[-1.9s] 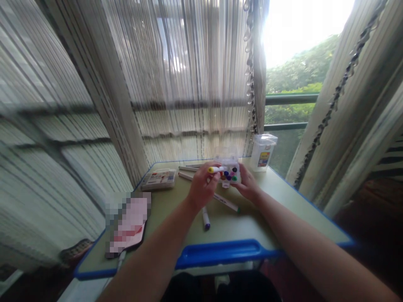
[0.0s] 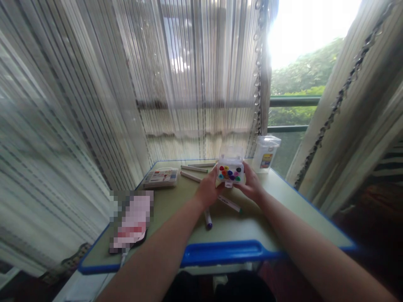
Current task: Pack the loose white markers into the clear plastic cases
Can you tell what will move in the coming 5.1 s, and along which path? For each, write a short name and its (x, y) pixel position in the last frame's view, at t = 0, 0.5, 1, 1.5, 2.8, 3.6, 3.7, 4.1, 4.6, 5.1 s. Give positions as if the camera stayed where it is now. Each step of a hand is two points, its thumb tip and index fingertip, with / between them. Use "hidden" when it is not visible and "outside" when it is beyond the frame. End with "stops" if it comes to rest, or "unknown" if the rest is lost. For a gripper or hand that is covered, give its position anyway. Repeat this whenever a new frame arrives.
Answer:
clear plastic case full of markers: (230, 172) (232, 172) (232, 172) (231, 172) (232, 172) (231, 172) (230, 175) (231, 182) (232, 189) (230, 194)
white marker with green cap: (229, 203) (229, 203) (229, 203) (229, 203) (229, 203) (229, 203) (229, 203) (219, 215) stops
left hand: (227, 183)/(224, 166) (223, 183)/(223, 165) (223, 183)/(223, 165) (223, 183)/(223, 166) (231, 188)/(229, 170) (232, 180)/(226, 171) (231, 177)/(227, 171) (222, 169)/(226, 171) (220, 165)/(227, 166) (219, 164)/(224, 168)
right hand: (232, 182)/(236, 161) (231, 184)/(238, 157) (232, 184)/(243, 154) (232, 182)/(245, 153) (233, 182)/(232, 167) unknown

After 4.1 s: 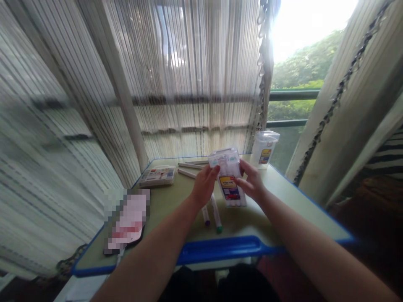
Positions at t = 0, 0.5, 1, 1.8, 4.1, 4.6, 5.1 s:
clear plastic case full of markers: (229, 179) (230, 186) (229, 191) (230, 179) (154, 150) (152, 153) (150, 150)
left hand: (219, 166)/(224, 168) (217, 162)/(225, 163) (216, 161)/(222, 165) (233, 183)/(232, 176) (153, 157)/(151, 146) unknown
right hand: (233, 179)/(233, 171) (233, 180)/(225, 171) (229, 184)/(221, 174) (233, 171)/(230, 163) (153, 157)/(154, 143) (155, 163)/(157, 153) (210, 147)/(210, 140)

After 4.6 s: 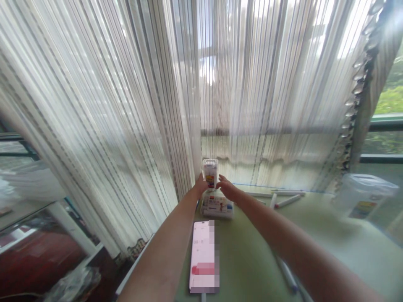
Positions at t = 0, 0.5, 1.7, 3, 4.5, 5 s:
mostly empty clear plastic case: (365, 199) (365, 199) (348, 190) (365, 262) (343, 262) (350, 263)
right hand: (216, 186)/(215, 174) (292, 188)/(289, 178) (360, 203)/(353, 195) (349, 242)/(328, 230) (334, 240)/(323, 231) (342, 244)/(321, 229)

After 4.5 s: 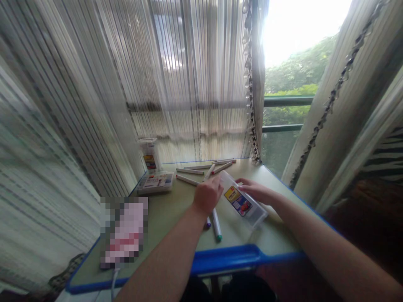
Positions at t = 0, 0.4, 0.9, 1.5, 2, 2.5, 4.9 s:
mostly empty clear plastic case: (240, 201) (243, 201) (244, 200) (246, 201) (244, 188) (241, 183) (222, 173)
left hand: (221, 184)/(223, 179) (218, 176)/(221, 175) (225, 182)/(226, 174) (218, 170)/(220, 172) (210, 167)/(218, 168) (241, 196)/(229, 174) (225, 183)/(215, 171)
right hand: (236, 188)/(235, 186) (240, 189)/(233, 184) (240, 189)/(231, 182) (245, 191)/(230, 180) (255, 190)/(240, 168) (256, 171)/(242, 170) (238, 173)/(237, 171)

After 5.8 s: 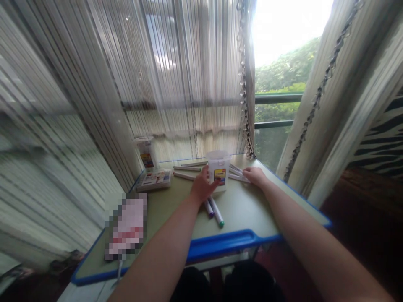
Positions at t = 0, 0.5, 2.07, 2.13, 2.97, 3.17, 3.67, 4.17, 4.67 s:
mostly empty clear plastic case: (218, 170) (218, 169) (222, 166) (222, 166) (220, 164) (208, 160) (203, 158) (207, 162) (212, 162)
white marker with blue cap: (237, 169) (238, 169) (233, 158) (231, 160) (216, 164) (200, 159) (196, 160) (204, 167) (208, 168)
white marker with pink cap: (238, 178) (238, 178) (238, 178) (238, 178) (238, 178) (228, 174) (226, 174) (238, 156) (236, 156)
left hand: (219, 179)/(211, 166) (221, 179)/(212, 166) (222, 180)/(212, 163) (222, 180)/(214, 163) (222, 178)/(212, 165) (217, 170)/(204, 165) (217, 169)/(202, 166) (216, 174)/(206, 165) (218, 176)/(209, 166)
right hand: (244, 172)/(242, 173) (248, 173)/(246, 172) (242, 159)/(240, 153) (239, 160)/(236, 155) (241, 162)/(238, 159) (236, 172)/(235, 170) (233, 173)/(232, 174) (238, 161)/(240, 150) (239, 162)/(241, 151)

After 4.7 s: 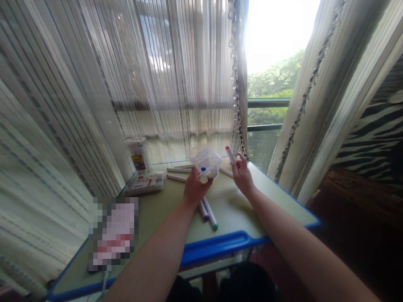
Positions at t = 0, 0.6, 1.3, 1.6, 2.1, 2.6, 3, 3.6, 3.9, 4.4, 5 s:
mostly empty clear plastic case: (207, 164) (208, 165) (213, 170) (213, 171) (213, 173) (212, 170) (215, 172) (214, 171) stops
white marker with blue cap: (203, 170) (205, 170) (209, 179) stops
white marker with pink cap: (231, 158) (239, 170) (236, 173) (236, 171) (254, 157) (243, 162) (247, 156) (231, 169) (218, 177) (213, 181) (215, 179)
right hand: (234, 165)/(236, 153) (237, 171)/(232, 169) (233, 167)/(229, 167) (233, 167)/(229, 166) (245, 157)/(243, 160) (246, 153)/(239, 158) (249, 150)/(248, 153) (230, 166)/(229, 165) (216, 181)/(213, 174) (215, 183)/(211, 175) (227, 171)/(225, 163)

